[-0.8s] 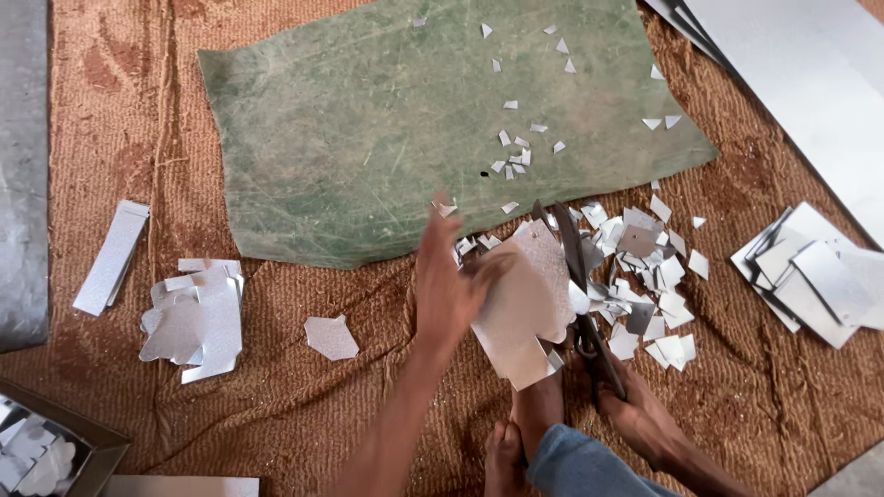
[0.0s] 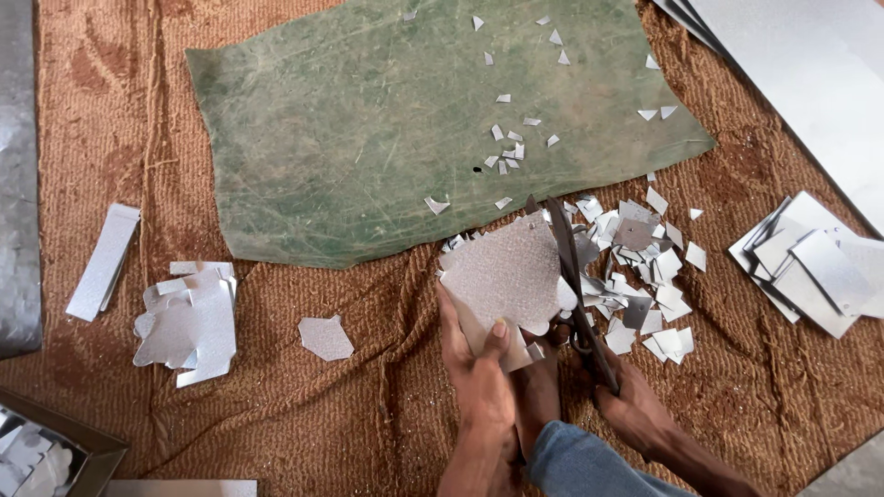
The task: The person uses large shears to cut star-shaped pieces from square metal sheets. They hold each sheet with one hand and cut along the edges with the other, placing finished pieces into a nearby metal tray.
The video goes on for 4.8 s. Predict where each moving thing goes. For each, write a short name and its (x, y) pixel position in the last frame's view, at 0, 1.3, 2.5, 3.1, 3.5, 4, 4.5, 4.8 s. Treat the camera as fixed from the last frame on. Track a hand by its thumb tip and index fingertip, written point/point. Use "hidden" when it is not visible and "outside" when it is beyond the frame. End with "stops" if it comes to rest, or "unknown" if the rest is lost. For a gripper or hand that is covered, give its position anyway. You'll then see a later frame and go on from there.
notched silver metal sheet: (506, 286) (521, 197) (522, 230) (514, 231) (532, 274) (520, 268) (517, 266) (507, 233)
left hand: (507, 329)/(441, 285) (489, 192)/(544, 128) (488, 242)/(506, 164) (487, 246)/(493, 174) (526, 315)/(477, 253) (499, 301)/(479, 228) (492, 296)/(475, 223) (487, 233)/(532, 161)
right hand: (597, 392)/(580, 345) (588, 394)/(583, 341) (606, 407)/(596, 349) (591, 374)/(576, 362) (592, 383)/(578, 349) (602, 401)/(596, 349) (598, 387)/(581, 366) (597, 375)/(585, 373)

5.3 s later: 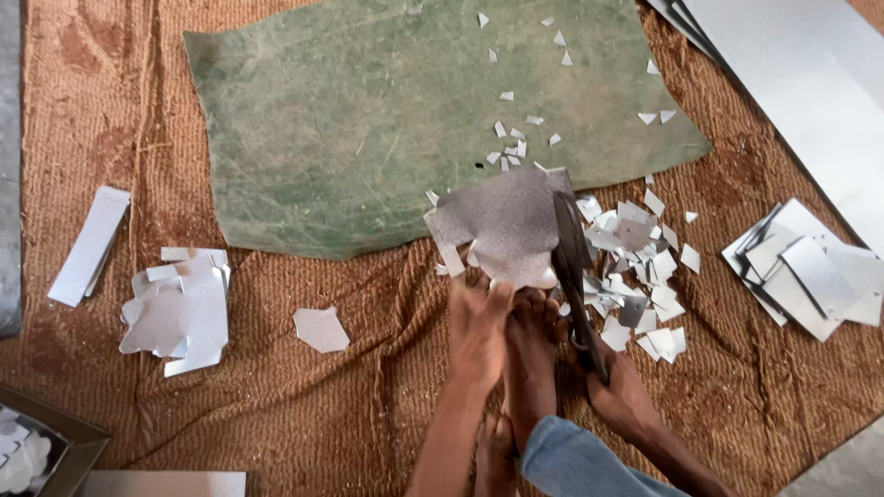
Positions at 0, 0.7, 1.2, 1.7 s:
notched silver metal sheet: (504, 226) (504, 237) (538, 199) (534, 217)
left hand: (505, 273)/(463, 260) (511, 259)/(491, 256) (519, 220)/(504, 190) (517, 240)/(495, 204)
right hand: (593, 376)/(580, 353) (584, 384)/(570, 374) (578, 375)/(569, 371) (582, 386)/(564, 364)

